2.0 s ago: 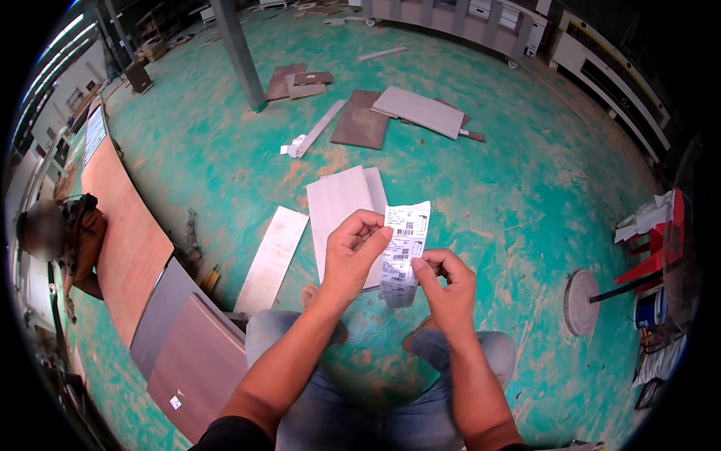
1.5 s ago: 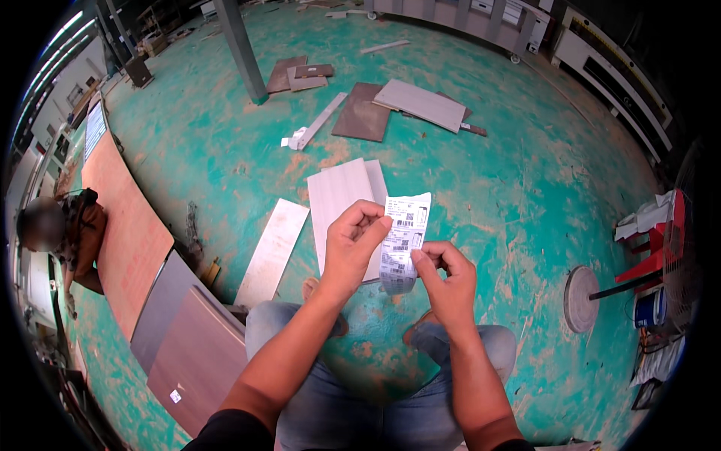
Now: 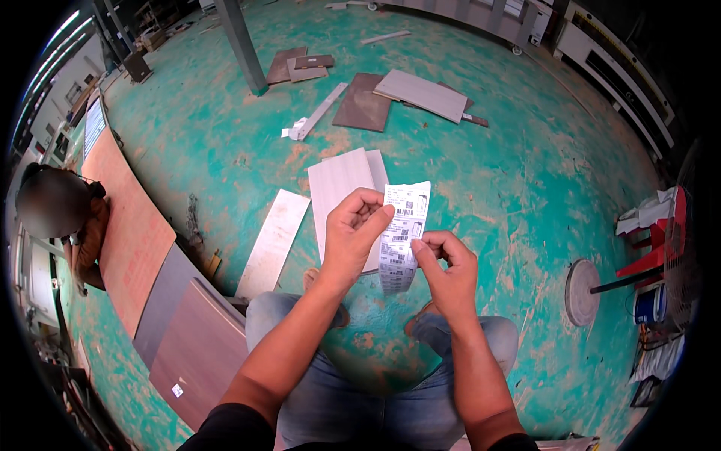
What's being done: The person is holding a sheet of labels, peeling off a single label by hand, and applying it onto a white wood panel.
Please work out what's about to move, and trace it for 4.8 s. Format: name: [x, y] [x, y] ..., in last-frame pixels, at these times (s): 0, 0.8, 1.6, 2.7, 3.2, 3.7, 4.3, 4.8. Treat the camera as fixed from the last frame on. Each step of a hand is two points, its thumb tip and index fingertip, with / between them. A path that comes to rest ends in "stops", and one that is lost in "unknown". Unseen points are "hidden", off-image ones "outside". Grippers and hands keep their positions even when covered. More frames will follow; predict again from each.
strip of white barcode labels: [402, 237] [403, 233] [402, 232] [408, 230] [398, 223] [407, 217] [414, 232] [416, 230]
left hand: [391, 210]/[390, 206] [391, 209]/[391, 206] [392, 208]/[390, 207] [404, 222]/[402, 221] [393, 211]/[394, 211] [401, 220]/[400, 218] [394, 215]/[401, 223] [397, 219]/[402, 224]

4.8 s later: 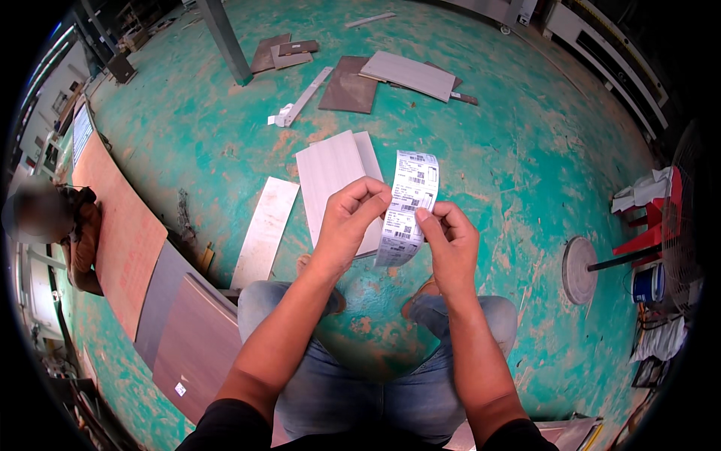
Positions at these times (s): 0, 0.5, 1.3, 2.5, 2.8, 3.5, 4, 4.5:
strip of white barcode labels: [408, 206] [409, 207] [416, 217] [463, 221] [450, 208] [429, 206] [431, 200] [392, 216]
left hand: [387, 196]/[392, 201] [388, 197]/[392, 202] [398, 204]/[402, 210] [444, 223]/[436, 225] [431, 216]/[423, 220] [413, 217]/[405, 221] [416, 217]/[409, 221] [376, 198]/[378, 199]
right hand: [421, 213]/[419, 216] [421, 213]/[421, 215] [431, 210]/[428, 206] [487, 193]/[483, 179] [471, 190]/[462, 175] [444, 185]/[436, 173] [448, 185]/[440, 174] [419, 198]/[402, 194]

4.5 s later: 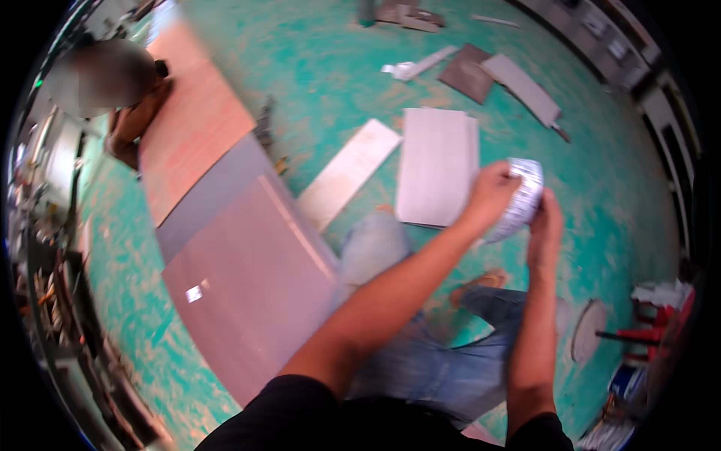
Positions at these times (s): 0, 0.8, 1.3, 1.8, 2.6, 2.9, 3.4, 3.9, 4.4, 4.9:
strip of white barcode labels: [520, 201] [565, 227] [556, 220] [553, 224] [551, 218] [550, 220] [557, 224] [550, 231] [534, 214] [549, 244]
left hand: [517, 180]/[515, 182] [539, 247]/[541, 244] [552, 227]/[556, 228] [548, 228]/[550, 230] [539, 204]/[558, 230] [537, 203]/[557, 228] [539, 214]/[555, 240] [530, 228]/[540, 248] [528, 222]/[528, 224] [487, 246]/[487, 253]
right hand: [548, 196]/[534, 187] [598, 206]/[590, 200] [589, 203]/[575, 196] [572, 205]/[560, 199] [571, 204]/[559, 202] [570, 203]/[559, 199] [577, 205]/[569, 198] [573, 204]/[567, 195] [548, 192]/[537, 185] [594, 238]/[585, 226]

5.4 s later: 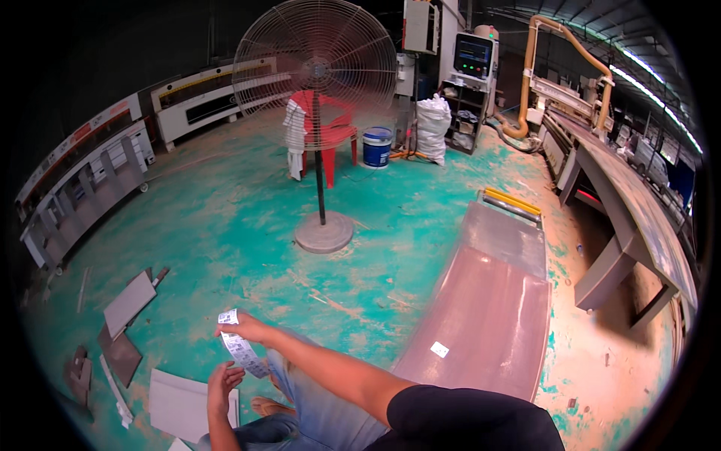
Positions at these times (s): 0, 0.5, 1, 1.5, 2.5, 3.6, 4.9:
strip of white barcode labels: [239, 344] [257, 339] [275, 307] [277, 277] [291, 273] [293, 282] [295, 279]
left hand: [222, 363]/[233, 365] [238, 322]/[247, 319] [256, 292]/[262, 289] [270, 277]/[274, 280] [283, 269]/[282, 266] stops
right hand: [218, 327]/[219, 333] [251, 348]/[244, 345] [275, 315]/[281, 318] [281, 267]/[280, 265] [296, 265]/[290, 260] stops

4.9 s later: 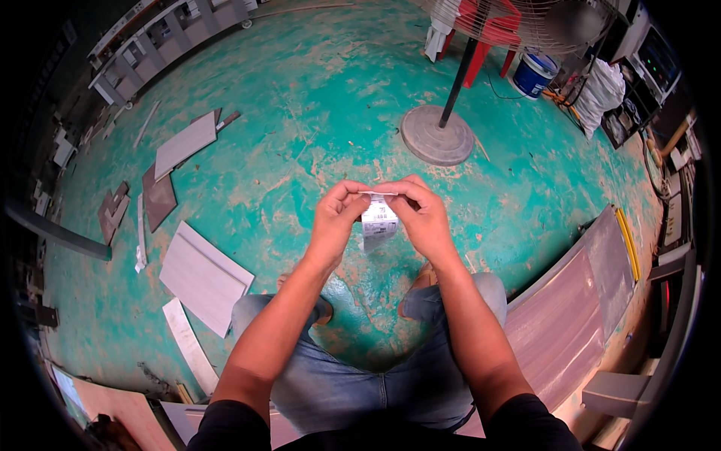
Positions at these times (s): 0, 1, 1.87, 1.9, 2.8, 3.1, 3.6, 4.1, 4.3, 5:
right hand: [390, 199]/[379, 189] [393, 200]/[383, 182] [386, 199]/[383, 186] [385, 199]/[382, 186] [381, 205]/[374, 193] [376, 204]/[371, 193] stops

